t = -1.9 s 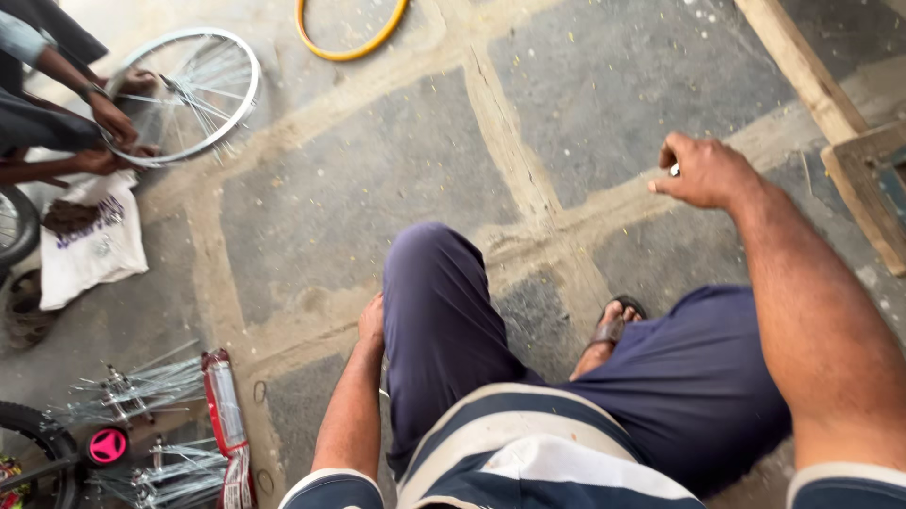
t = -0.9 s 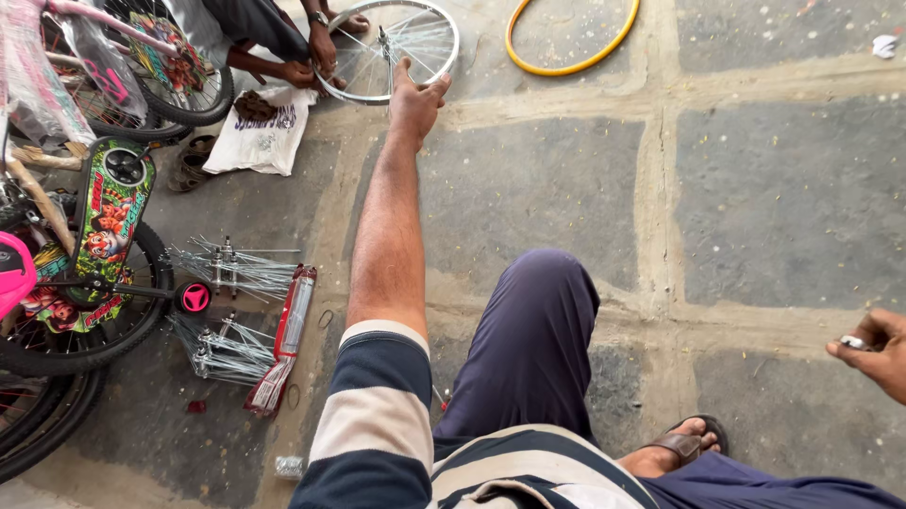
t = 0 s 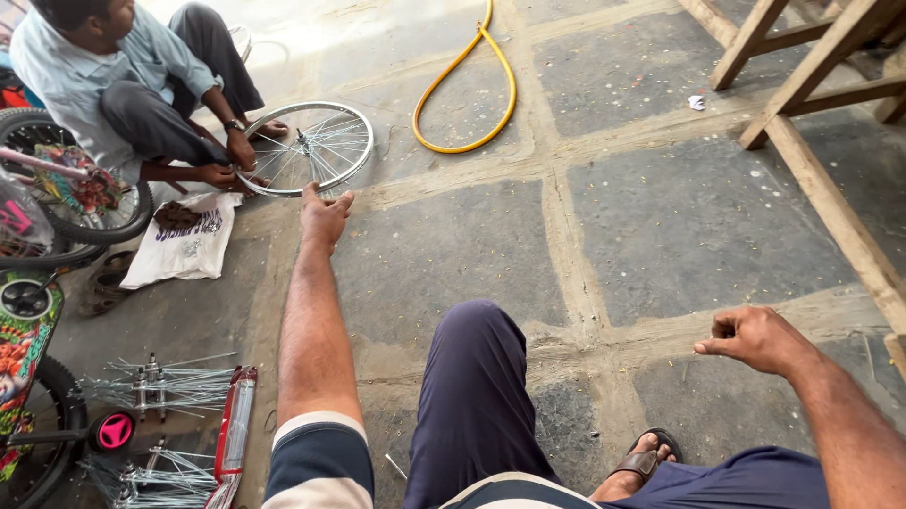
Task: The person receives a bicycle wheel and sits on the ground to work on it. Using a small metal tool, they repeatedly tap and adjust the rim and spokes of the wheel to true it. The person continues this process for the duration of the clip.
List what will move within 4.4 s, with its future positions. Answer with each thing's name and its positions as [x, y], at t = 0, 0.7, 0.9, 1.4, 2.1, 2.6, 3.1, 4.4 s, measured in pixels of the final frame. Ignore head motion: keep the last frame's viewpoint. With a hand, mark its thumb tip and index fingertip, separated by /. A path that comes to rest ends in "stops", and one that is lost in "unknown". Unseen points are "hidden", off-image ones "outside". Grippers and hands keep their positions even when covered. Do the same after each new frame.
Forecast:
silver spoked bicycle wheel: [238, 44] [238, 44] [238, 44] [238, 44] [238, 44] [238, 44] [300, 121] [655, 238]
small round metal spoke wrench: [731, 332] [730, 335] [729, 335] [722, 334] [667, 349] [660, 340] [646, 322] [690, 273]
left hand: [351, 194]/[315, 181] [353, 197]/[321, 185] [350, 200]/[319, 188] [346, 216]/[316, 206] [331, 182]/[294, 184] [343, 103]/[318, 118] [324, 137]/[302, 129] [610, 343]/[589, 321]
right hand: [696, 348]/[726, 350] [710, 347]/[742, 346] [711, 349]/[743, 345] [703, 347]/[727, 343] [654, 367]/[675, 360] [644, 353]/[667, 345] [631, 333]/[653, 328] [669, 276]/[686, 280]

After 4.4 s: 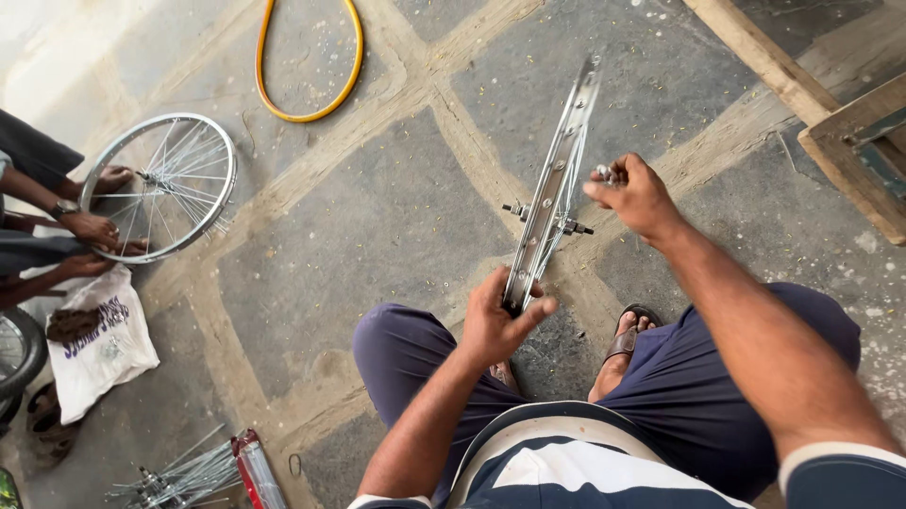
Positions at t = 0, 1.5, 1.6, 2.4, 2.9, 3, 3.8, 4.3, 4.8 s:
silver spoked bicycle wheel: [552, 198] [533, 255] [532, 261] [552, 244] [572, 251] [570, 252] [538, 269] [538, 276] [531, 270]
small round metal spoke wrench: [606, 175] [566, 216] [576, 211] [606, 190] hidden hidden hidden hidden [497, 325]
left hand: [554, 306]/[527, 286] [523, 229]/[534, 223] [530, 230]/[539, 220] [522, 324]/[518, 309] [536, 315]/[532, 293] [533, 316]/[529, 292] [482, 245]/[456, 208] [455, 222]/[459, 210] [464, 222]/[466, 213]
right hand: [587, 188]/[605, 181] [550, 225]/[565, 208] [556, 227]/[571, 208] [586, 199]/[598, 182] [597, 208]/[607, 209] [587, 219]/[595, 226] [566, 247]/[580, 251] [557, 227]/[576, 226] [492, 344]/[494, 321]

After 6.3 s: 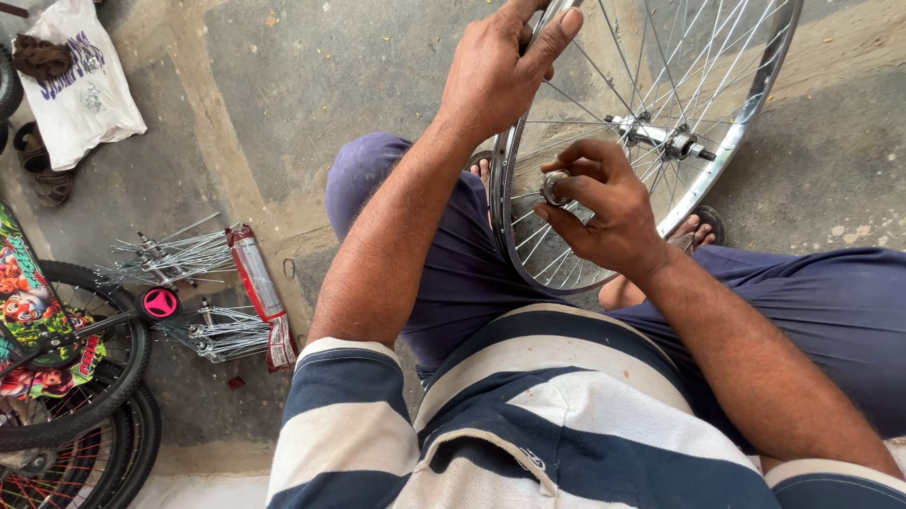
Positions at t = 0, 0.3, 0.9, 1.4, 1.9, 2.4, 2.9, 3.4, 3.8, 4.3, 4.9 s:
small round metal spoke wrench: [556, 188] [533, 192] [518, 196] [515, 204] [514, 207] [511, 201] [518, 203] [508, 211] [516, 185] stops
left hand: [574, 25]/outside [570, 22]/outside [557, 28]/outside [551, 30]/[536, 2] [552, 30]/[541, 7] [553, 34]/[540, 12] [556, 32]/[540, 25] unknown
right hand: [536, 211]/[550, 191] [528, 218]/[534, 196] [510, 213]/[512, 185] [506, 219]/[514, 188] [509, 221]/[508, 191] [509, 229]/[507, 201] [511, 221]/[516, 196] [514, 228]/[511, 213] [524, 204]/[525, 189] [507, 206]/[508, 181] [508, 213]/[506, 186]

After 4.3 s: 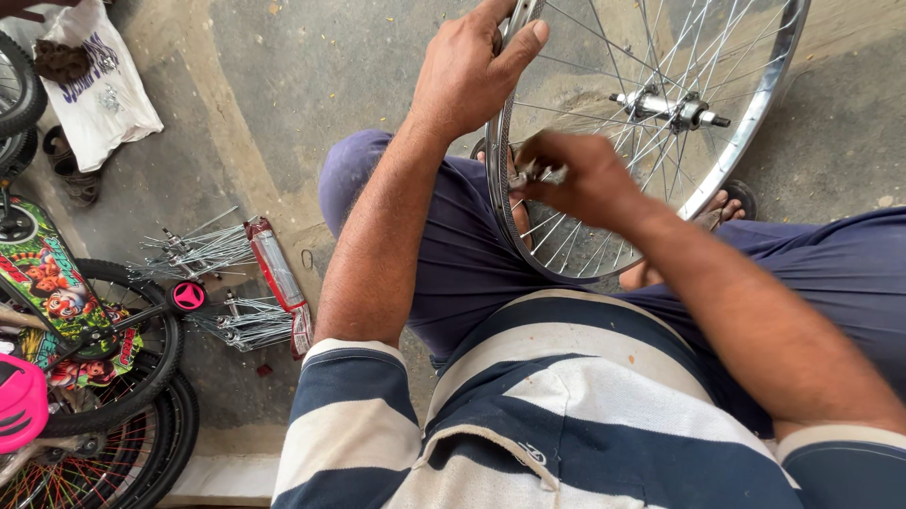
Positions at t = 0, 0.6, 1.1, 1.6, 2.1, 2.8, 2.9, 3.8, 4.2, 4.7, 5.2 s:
silver spoked bicycle wheel: [655, 107] [661, 103] [660, 108] [661, 107] [665, 107] [675, 106] [673, 104] [654, 109] stops
small round metal spoke wrench: [521, 178] [527, 173] [523, 179] [530, 180] [530, 179] [539, 174] [542, 175] [522, 171] [528, 178] stops
left hand: [541, 27]/[526, 5] [546, 27]/[526, 12] [550, 25]/[526, 17] [555, 25]/[533, 11] [554, 23]/outside [574, 14]/outside [570, 8]/[542, 7] [535, 37]/[516, 8] stops
right hand: [518, 192]/[517, 165] [519, 199]/[515, 171] [519, 196]/[519, 173] [524, 197]/[525, 161] [522, 198]/[518, 162] [534, 201]/[534, 157] [534, 200]/[536, 169] [524, 183]/[520, 169] [518, 196]/[522, 159] [523, 199]/[520, 164] [529, 197]/[527, 172]

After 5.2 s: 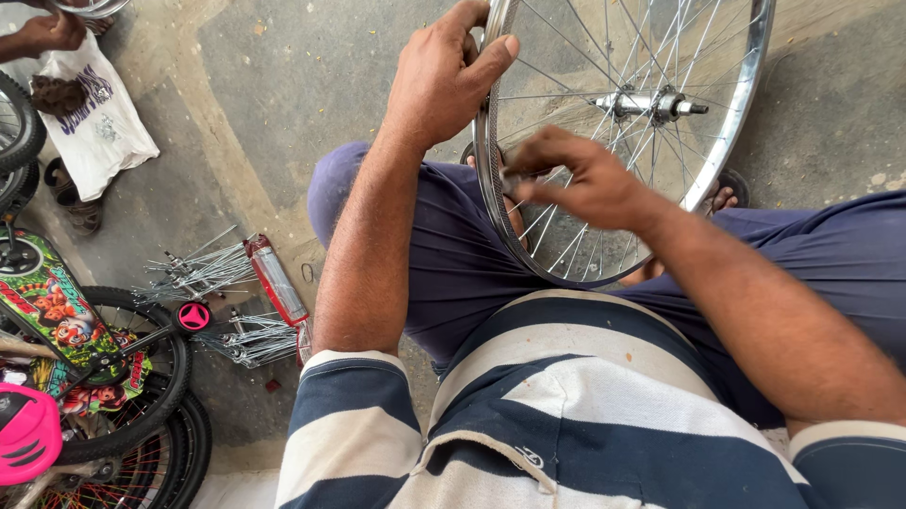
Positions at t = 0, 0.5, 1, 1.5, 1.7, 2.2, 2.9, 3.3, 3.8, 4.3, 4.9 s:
small round metal spoke wrench: [514, 181] [514, 182] [516, 181] [516, 181] [519, 182] [512, 206] [507, 175] stops
right hand: [515, 201]/[512, 176] [510, 198]/[512, 182] [515, 198]/[521, 160] [512, 207]/[506, 171] [512, 201]/[516, 162] [519, 223]/[520, 205] [520, 187]/[512, 175] [514, 201]/[506, 169] [506, 197]/[502, 175] [504, 196]/[506, 175] [510, 197]/[503, 166]

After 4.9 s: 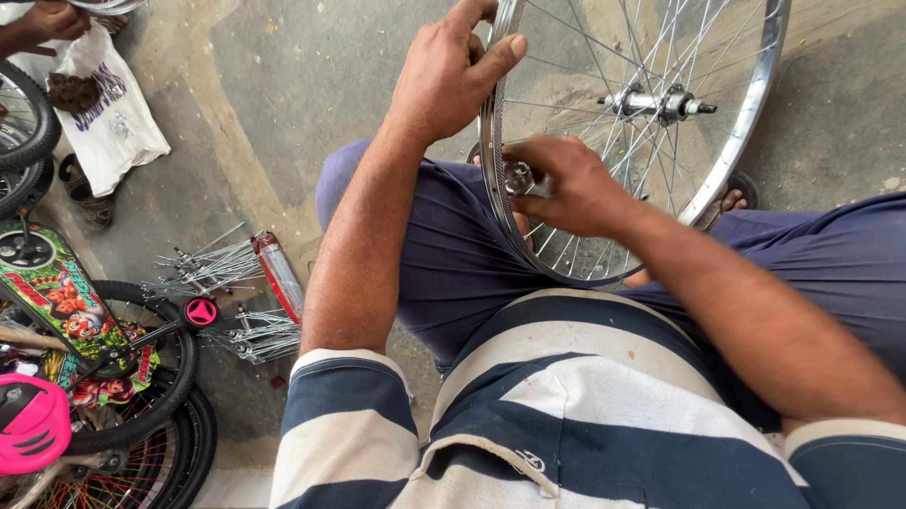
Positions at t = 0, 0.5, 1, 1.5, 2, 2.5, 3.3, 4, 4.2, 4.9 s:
silver spoked bicycle wheel: [643, 105] [643, 107] [635, 109] [636, 107] [638, 104] [636, 108] [635, 105] [632, 109] [629, 108] [624, 108]
small round metal spoke wrench: [517, 177] [518, 177] [518, 182] [509, 178] [515, 181] [513, 183] [512, 184] [510, 190] [539, 157] [509, 166]
left hand: [518, 41]/[499, 8] [523, 39]/[503, 9] outside [513, 55]/[495, 5] [512, 54]/[494, 5] [514, 52]/[495, 14] [513, 51]/[496, 5] outside [512, 34]/outside [511, 43]/outside
right hand: [515, 196]/[509, 165] [517, 203]/[508, 165] [529, 199]/[526, 181] [515, 190]/[511, 177] [512, 204]/[504, 169] [516, 196]/[518, 181] [515, 202]/[509, 175] [516, 207]/[516, 190] [537, 189]/[537, 171] [505, 182]/[500, 154]

